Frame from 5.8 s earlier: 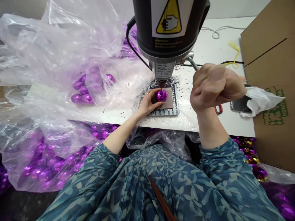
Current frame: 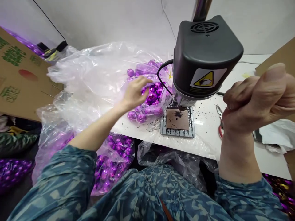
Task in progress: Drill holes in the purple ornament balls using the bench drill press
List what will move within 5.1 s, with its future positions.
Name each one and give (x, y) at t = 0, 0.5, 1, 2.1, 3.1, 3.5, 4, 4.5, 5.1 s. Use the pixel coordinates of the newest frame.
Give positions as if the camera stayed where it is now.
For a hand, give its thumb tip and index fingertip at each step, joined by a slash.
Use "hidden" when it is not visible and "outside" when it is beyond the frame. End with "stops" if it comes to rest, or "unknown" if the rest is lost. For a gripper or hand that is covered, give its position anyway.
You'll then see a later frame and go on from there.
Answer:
purple ornament ball: hidden (152, 98) (169, 116) (177, 117) (177, 117) (176, 117) hidden hidden hidden
drill press feed lever: (220, 94) (220, 96) (222, 102) (224, 102) (214, 101) (220, 102) (219, 100) (219, 96) (222, 98)
left hand: (142, 85)/(145, 79) (151, 98)/(151, 94) (169, 118)/(166, 111) (180, 122)/(176, 111) (181, 122)/(176, 111) (180, 121)/(174, 112) (162, 158)/(167, 152) unknown
right hand: (276, 68)/(247, 104) (281, 71)/(239, 101) (286, 79)/(239, 98) (281, 85)/(225, 91) (236, 116)/(222, 124) (269, 76)/(232, 100) (279, 48)/(247, 95) (280, 65)/(238, 86) (290, 65)/(236, 90)

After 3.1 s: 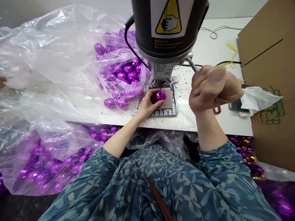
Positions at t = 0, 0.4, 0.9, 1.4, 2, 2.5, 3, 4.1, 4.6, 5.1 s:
purple ornament ball: hidden hidden hidden hidden hidden (132, 73) (152, 98) (161, 96) stops
drill press feed lever: (192, 64) (195, 59) (195, 56) (195, 53) (197, 50) (199, 50) (197, 55) (197, 56) (195, 63) (193, 65)
left hand: (165, 100)/(159, 90) (164, 100)/(157, 91) (152, 138)/(155, 133) unknown

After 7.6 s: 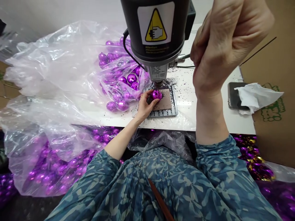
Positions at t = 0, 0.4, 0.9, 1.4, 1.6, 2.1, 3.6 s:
purple ornament ball: (157, 95) (159, 97) (159, 97) (159, 97) (160, 96) (152, 134) hidden
drill press feed lever: (186, 56) (186, 59) (185, 64) (185, 66) (185, 69) (185, 57) (185, 56)
left hand: (158, 99)/(153, 90) (164, 103)/(158, 91) (163, 103)/(157, 92) (163, 103)/(157, 92) (164, 102)/(157, 92) (155, 135)/(154, 129) (146, 95)/(149, 93)

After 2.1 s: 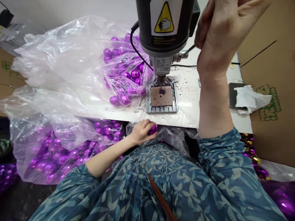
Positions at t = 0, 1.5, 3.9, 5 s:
purple ornament ball: hidden (153, 94) (162, 93) (162, 93)
drill press feed lever: (190, 49) (190, 47) (191, 50) (188, 62)
left hand: (156, 129)/(155, 124) (149, 90)/(152, 89) (165, 98)/(159, 89) (165, 98)/(159, 89)

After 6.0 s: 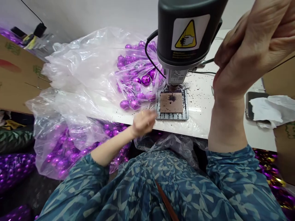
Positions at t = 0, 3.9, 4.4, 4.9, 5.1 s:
drill press feed lever: (209, 61) hidden (225, 66) (217, 61) (217, 61)

